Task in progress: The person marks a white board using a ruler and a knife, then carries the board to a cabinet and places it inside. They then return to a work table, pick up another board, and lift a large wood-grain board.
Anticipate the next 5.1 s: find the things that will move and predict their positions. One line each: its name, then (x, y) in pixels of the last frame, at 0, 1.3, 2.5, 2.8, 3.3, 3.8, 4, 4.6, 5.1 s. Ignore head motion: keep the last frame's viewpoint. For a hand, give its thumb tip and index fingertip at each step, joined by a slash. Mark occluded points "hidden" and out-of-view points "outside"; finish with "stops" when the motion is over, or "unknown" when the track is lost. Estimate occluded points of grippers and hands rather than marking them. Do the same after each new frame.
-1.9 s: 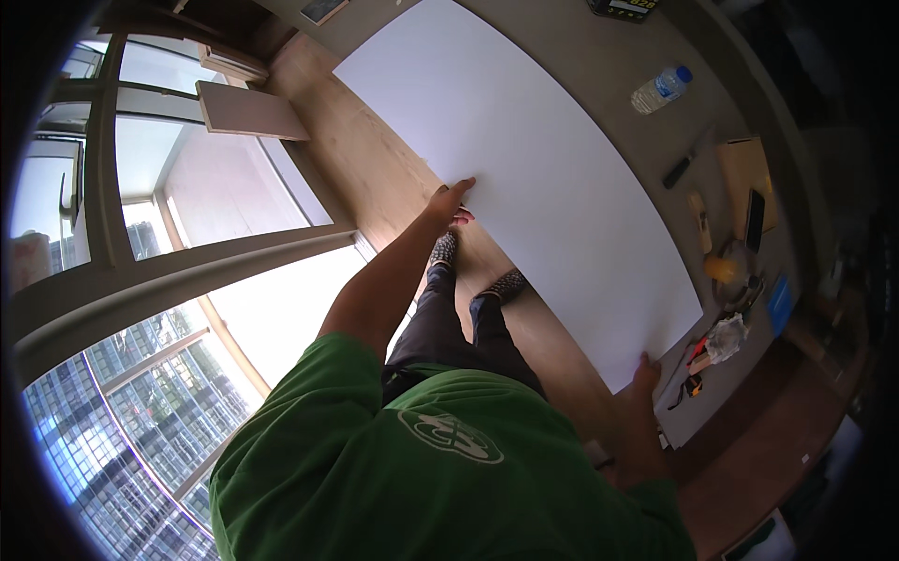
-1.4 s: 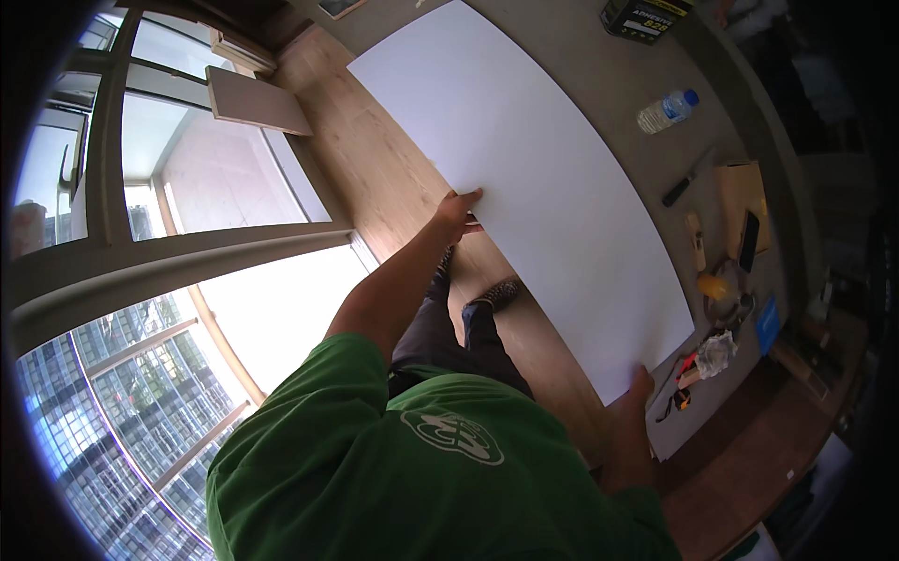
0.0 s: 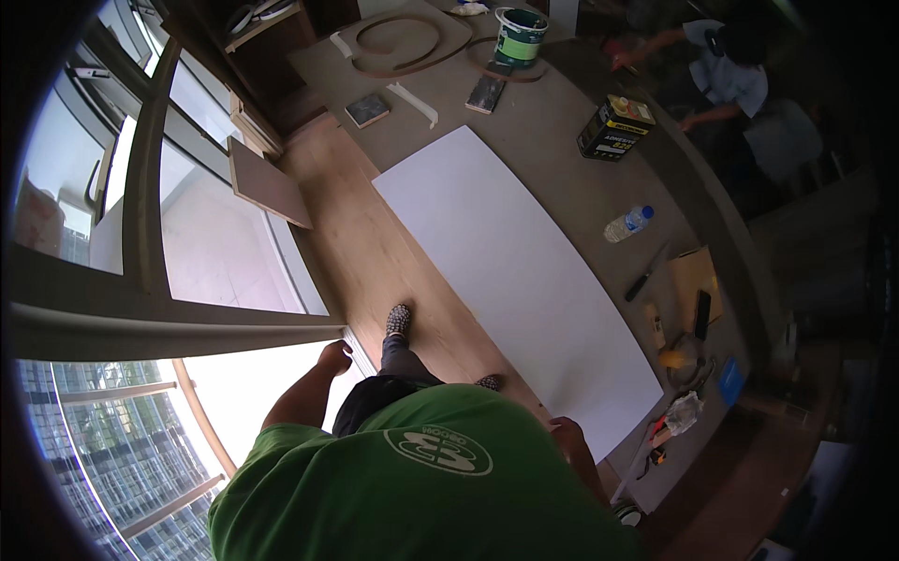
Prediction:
large board, white on one side and wood-grain on the other: (517, 280) (517, 280) (517, 280) (517, 280) (517, 280) (517, 280) (517, 280) (500, 303) (494, 314)
left hand: (343, 363)/(342, 357) (357, 262)/(347, 270) (572, 280)/(565, 282) (435, 275)/(415, 282) (400, 231)/(383, 237) (361, 158)/(353, 164) (371, 170)/(371, 172) (410, 151)/(401, 135) (414, 146)/(396, 136)
right hand: (547, 428)/(544, 419) (516, 421)/(515, 423) (535, 429)/(534, 431) (526, 433)/(525, 435) (520, 398)/(518, 401) (465, 345)/(462, 348) (467, 354)/(464, 356) (602, 412)/(598, 421) (623, 409)/(624, 430)

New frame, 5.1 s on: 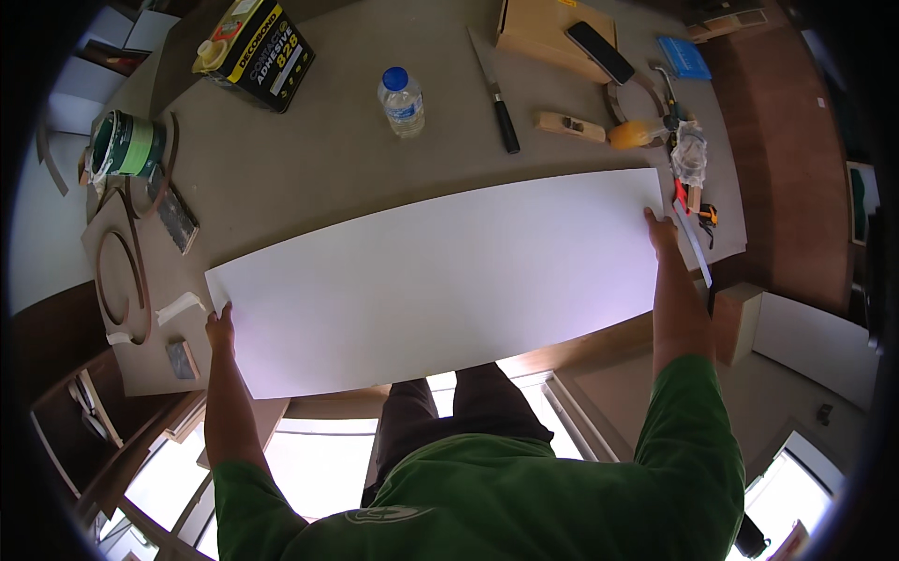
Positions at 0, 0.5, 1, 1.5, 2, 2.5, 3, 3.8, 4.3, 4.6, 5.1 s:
large board, white on one side and wood-grain on the other: (447, 278) (442, 282) (442, 297) (444, 273) (446, 266) (437, 271) (443, 280) (416, 281) (385, 269) (412, 257) (393, 286)
left hand: (227, 303)/(214, 312) (224, 296)/(212, 314) (150, 339)/(161, 341) (112, 369)/(123, 334) (151, 335)/(171, 316) (169, 336)/(186, 315) (286, 361)/(304, 344) (339, 364)/(365, 346) (343, 370)/(361, 361) (250, 396)/(251, 389) (242, 371)/(243, 366)
right hand: (643, 207)/(662, 216) (643, 207)/(662, 220) (753, 234)/(740, 234) (748, 226)/(736, 207) (712, 222)/(699, 207) (704, 219)/(690, 207) (693, 239)/(678, 225) (629, 327)/(596, 313) (627, 301)/(596, 288) (624, 301)/(594, 289) (621, 297)/(591, 284)

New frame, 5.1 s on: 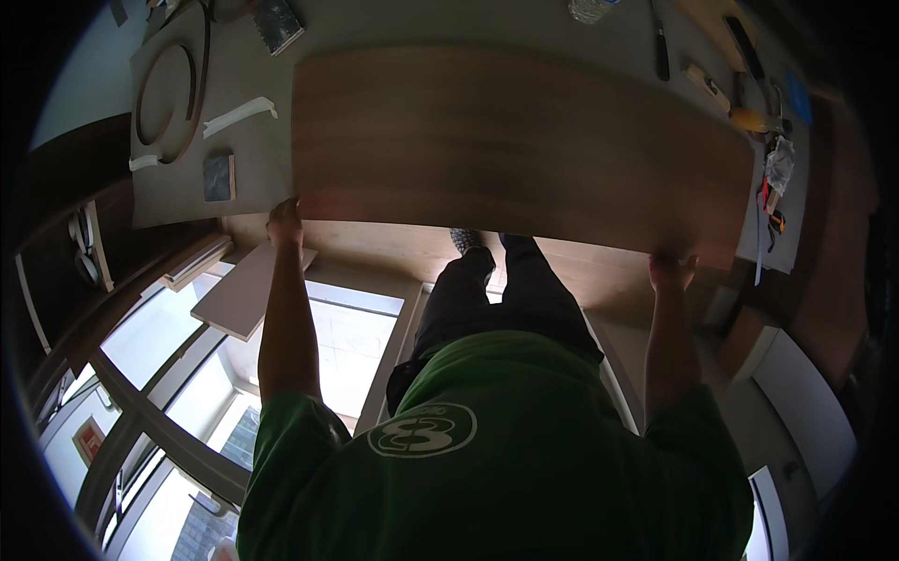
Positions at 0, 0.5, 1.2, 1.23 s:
large board, white on one side and wood-grain on the other: (517, 146) (546, 154) stops
left hand: (294, 197)/(293, 194) (369, 228)/(371, 224) (464, 248)/(461, 260) (460, 251)/(456, 263)
right hand: (697, 255)/(675, 232) (685, 264)/(662, 267) (624, 318)/(621, 322) (621, 321)/(618, 325)

